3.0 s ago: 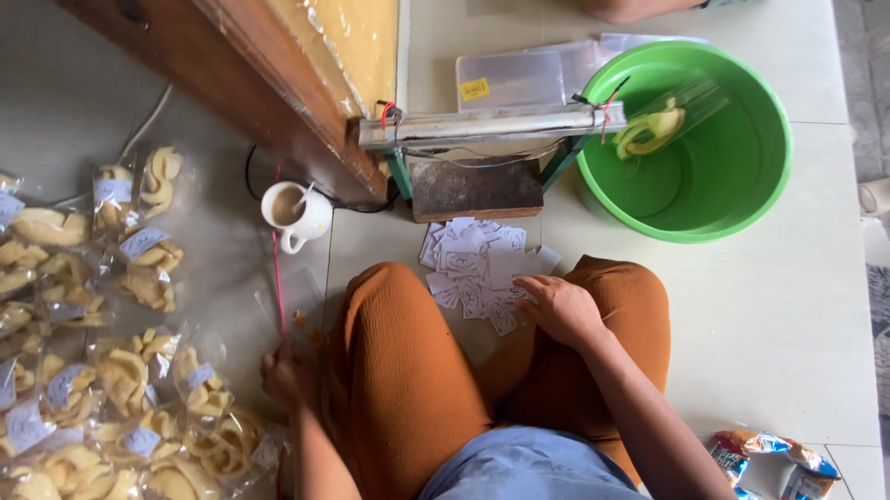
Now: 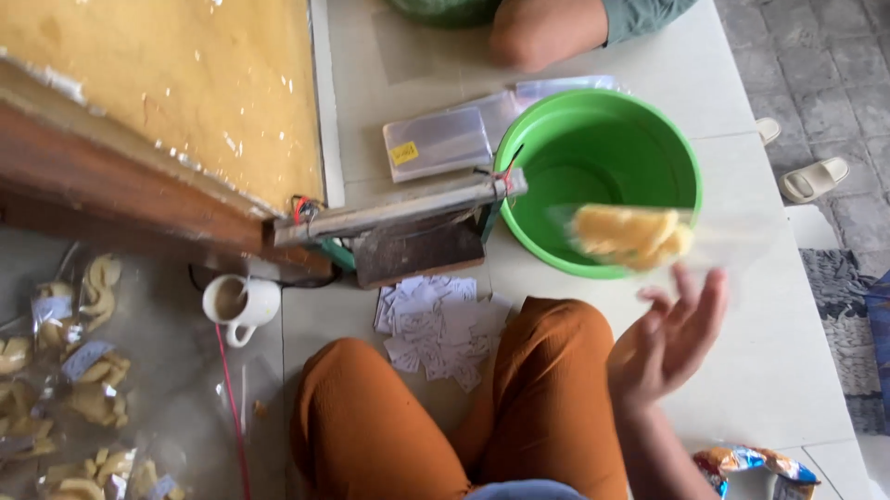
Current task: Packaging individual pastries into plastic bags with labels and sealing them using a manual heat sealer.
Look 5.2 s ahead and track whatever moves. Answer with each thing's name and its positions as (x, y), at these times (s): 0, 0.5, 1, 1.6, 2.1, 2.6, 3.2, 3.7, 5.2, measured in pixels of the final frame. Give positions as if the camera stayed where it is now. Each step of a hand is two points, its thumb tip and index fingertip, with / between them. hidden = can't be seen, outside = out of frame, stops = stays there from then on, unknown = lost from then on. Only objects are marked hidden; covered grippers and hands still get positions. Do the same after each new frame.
clear bag of curled yellow pastries: (633, 235) (394, 354) (377, 361) (396, 364) (440, 393) (451, 378) (456, 375) stops
small white printed paper label: hidden hidden hidden (452, 297) (469, 294) (476, 345) (474, 350) (479, 354) (455, 386)
right hand: (639, 308)/(705, 279) (460, 322)/(454, 301) (460, 319)/(460, 300) (459, 308)/(453, 308) (474, 296)/(468, 289) (482, 366)/(471, 362) (484, 371)/(484, 359) (492, 352)/(488, 346) (463, 399)/(467, 387)

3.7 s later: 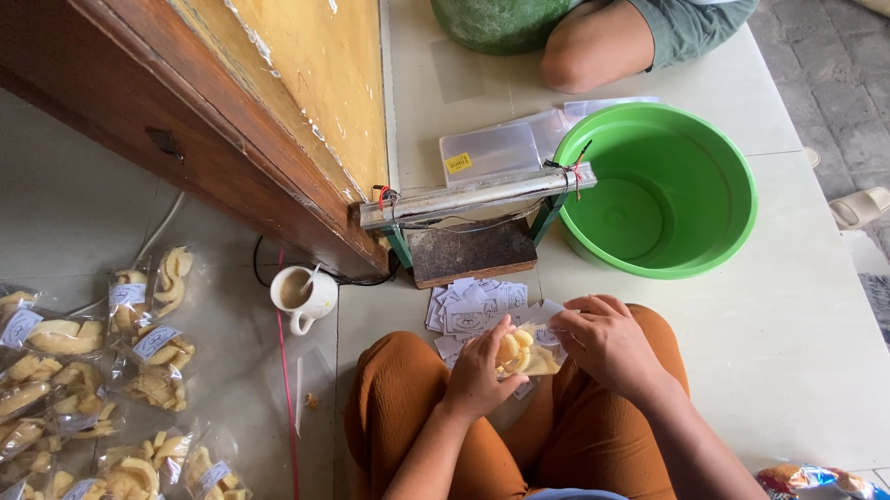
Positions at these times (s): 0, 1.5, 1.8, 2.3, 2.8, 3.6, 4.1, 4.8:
clear bag of curled yellow pastries: (524, 353) (519, 351) (520, 352) (522, 352) (520, 354) (519, 347) (536, 374) (530, 366)
small white printed paper label: (547, 336) (517, 371) (520, 370) (512, 370) (507, 372) (512, 374) (537, 387) hidden
left hand: (524, 377)/(509, 318) (523, 377)/(514, 322) (523, 378)/(517, 324) (522, 379)/(518, 325) (517, 377)/(519, 328) (522, 373)/(508, 321) (541, 405)/(505, 318) (510, 357)/(513, 357)
right hand: (559, 334)/(555, 328) (526, 383)/(530, 373) (528, 382)/(530, 373) (527, 382)/(538, 375) (520, 379)/(537, 366) (529, 368)/(535, 359) (541, 337)/(536, 326) (558, 347)/(549, 359)

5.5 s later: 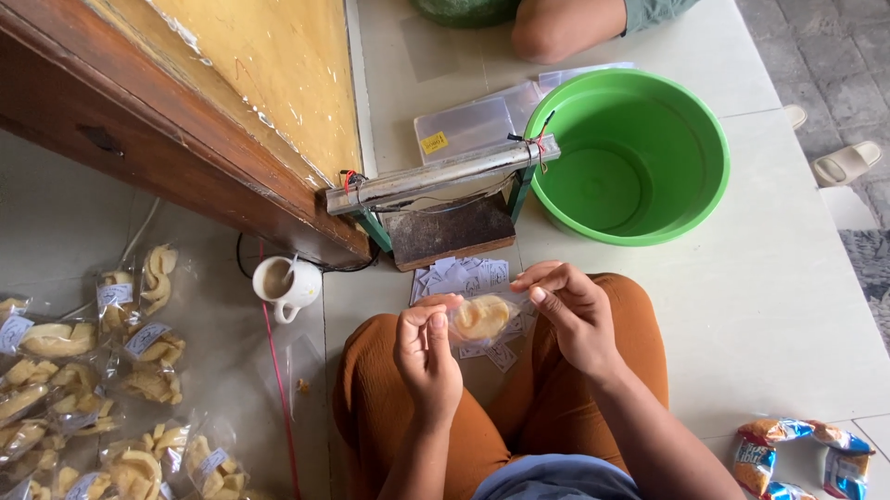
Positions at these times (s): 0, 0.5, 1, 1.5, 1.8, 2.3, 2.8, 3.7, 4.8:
clear bag of curled yellow pastries: (481, 318) (481, 315) (498, 348) (494, 334) (483, 314) (473, 283) (468, 281) (465, 251) (463, 249)
small white printed paper label: hidden hidden hidden (495, 358) (487, 339) (476, 315) (468, 297) (461, 266) (460, 263)
left hand: (438, 316)/(449, 317) (438, 322)/(444, 319) (463, 389)/(467, 390) (440, 321)/(441, 318) (457, 316)/(455, 302) (447, 296)/(442, 302) (420, 247)/(422, 253) (412, 224)/(414, 225) (412, 220)/(414, 220)
right hand: (531, 291)/(529, 300) (519, 308)/(518, 307) (546, 378)/(543, 370) (541, 289)/(534, 300) (527, 293)/(511, 285) (503, 283)/(509, 279) (498, 226)/(502, 235) (492, 191)/(496, 201) (494, 188)/(498, 200)

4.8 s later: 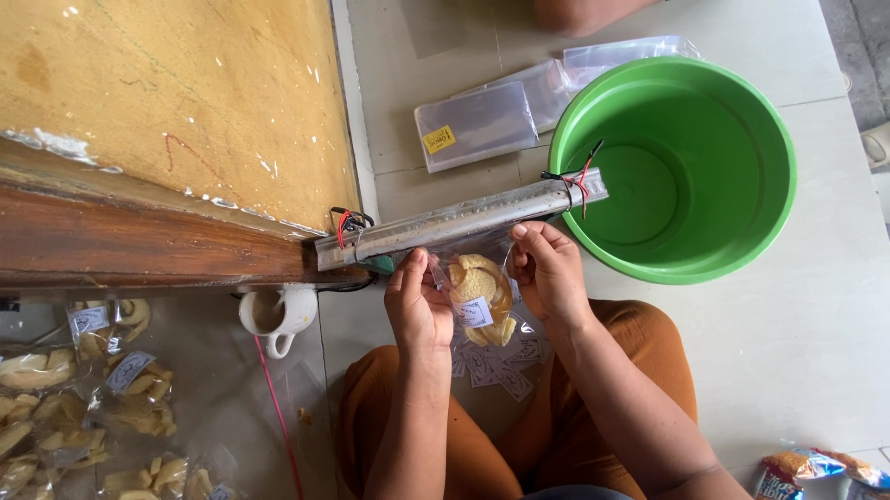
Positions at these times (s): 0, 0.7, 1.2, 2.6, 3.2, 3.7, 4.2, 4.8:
clear bag of curled yellow pastries: (478, 294) (485, 296) (484, 294) (467, 423) (488, 430) (513, 409) (498, 404) (533, 417)
small white printed paper label: (474, 312) (481, 314) (480, 311) hidden (496, 472) (510, 454) (523, 438) (532, 456)
left hand: (416, 255)/(418, 253) (418, 257)/(420, 256) (424, 251)/(424, 249) (443, 451)/(459, 459) (395, 438)/(412, 427) (545, 482)/(477, 363) outside/(318, 395) (488, 447)/(475, 359)
right hand: (516, 226)/(520, 241) (520, 227)/(524, 240) (524, 225)/(528, 238) (551, 381)/(531, 374) (518, 488)/(505, 354) (575, 439)/(531, 349) (532, 420)/(506, 350) (660, 480)/(587, 312)

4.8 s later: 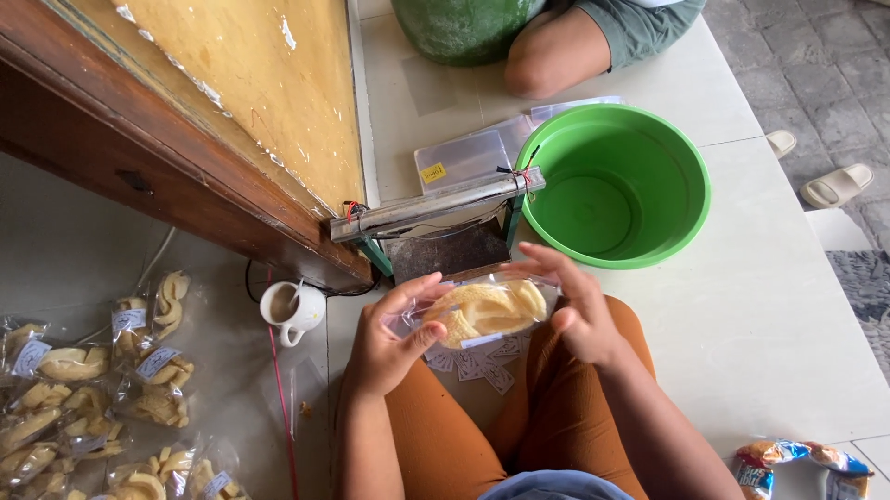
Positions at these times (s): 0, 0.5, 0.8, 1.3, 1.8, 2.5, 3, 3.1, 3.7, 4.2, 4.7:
clear bag of curled yellow pastries: (481, 311) (484, 308) (480, 311) (476, 308) (463, 332) (461, 319) (454, 311) (448, 322) (482, 315) stops
small white printed paper label: (481, 340) (485, 335) (482, 339) (480, 337) hidden hidden (474, 342) (477, 339) (495, 316) (504, 313) (500, 310)
left hand: (447, 330)/(440, 275) (452, 353)/(417, 258) (409, 340)/(434, 281) (383, 317)/(435, 284) (485, 359)/(451, 285) (474, 354)/(430, 293) (441, 356)/(364, 282) (457, 347)/(404, 271) (431, 347)/(414, 292) (460, 352)/(416, 273) (461, 341)/(437, 296)
right hand: (566, 335)/(523, 243) (565, 315)/(511, 288) (571, 294)/(530, 312) (560, 283)/(507, 279) (495, 339)/(480, 283) (506, 364)/(471, 285) (481, 340)/(479, 299) (472, 350)/(470, 302) (541, 364)/(531, 249) (592, 308)/(533, 262) (577, 297)/(534, 278)

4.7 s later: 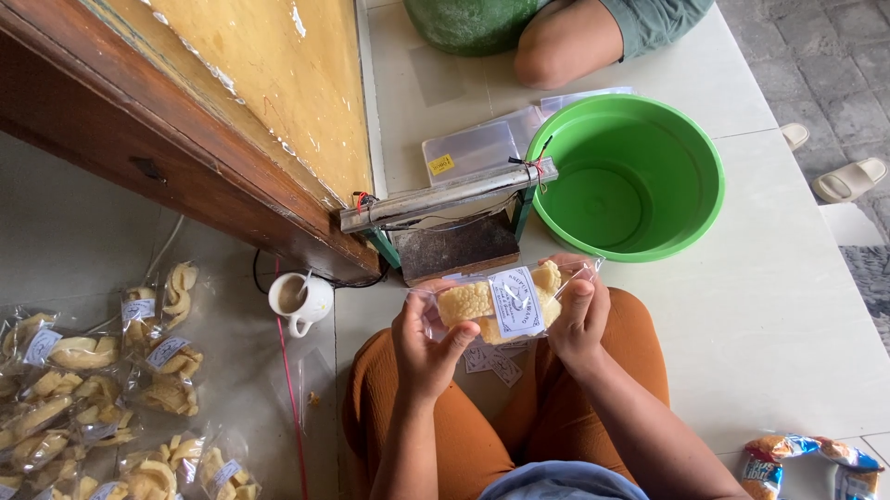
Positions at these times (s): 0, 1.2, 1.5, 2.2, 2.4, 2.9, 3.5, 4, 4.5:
clear bag of curled yellow pastries: (499, 303) (490, 322) (490, 322) (509, 362) (493, 340) (477, 311) (478, 303) (421, 337) hidden
small white printed paper label: (515, 301) (503, 318) (503, 316) (480, 340) (473, 347) (484, 346) (482, 335) (418, 345) hidden
left hand: (476, 331)/(451, 287) (421, 304)/(462, 291) (419, 304)/(462, 290) (519, 387)/(513, 305) (505, 356)/(501, 304) (474, 334)/(454, 273) (453, 328)/(462, 275) (387, 300)/(404, 306) unknown
right hand: (594, 289)/(548, 269) (560, 271)/(523, 274) (560, 268)/(524, 278) (499, 337)/(511, 335) (526, 299)/(522, 292) (501, 341)/(492, 272) (507, 329)/(494, 273) (521, 297)/(515, 261) (586, 177)/(602, 160)

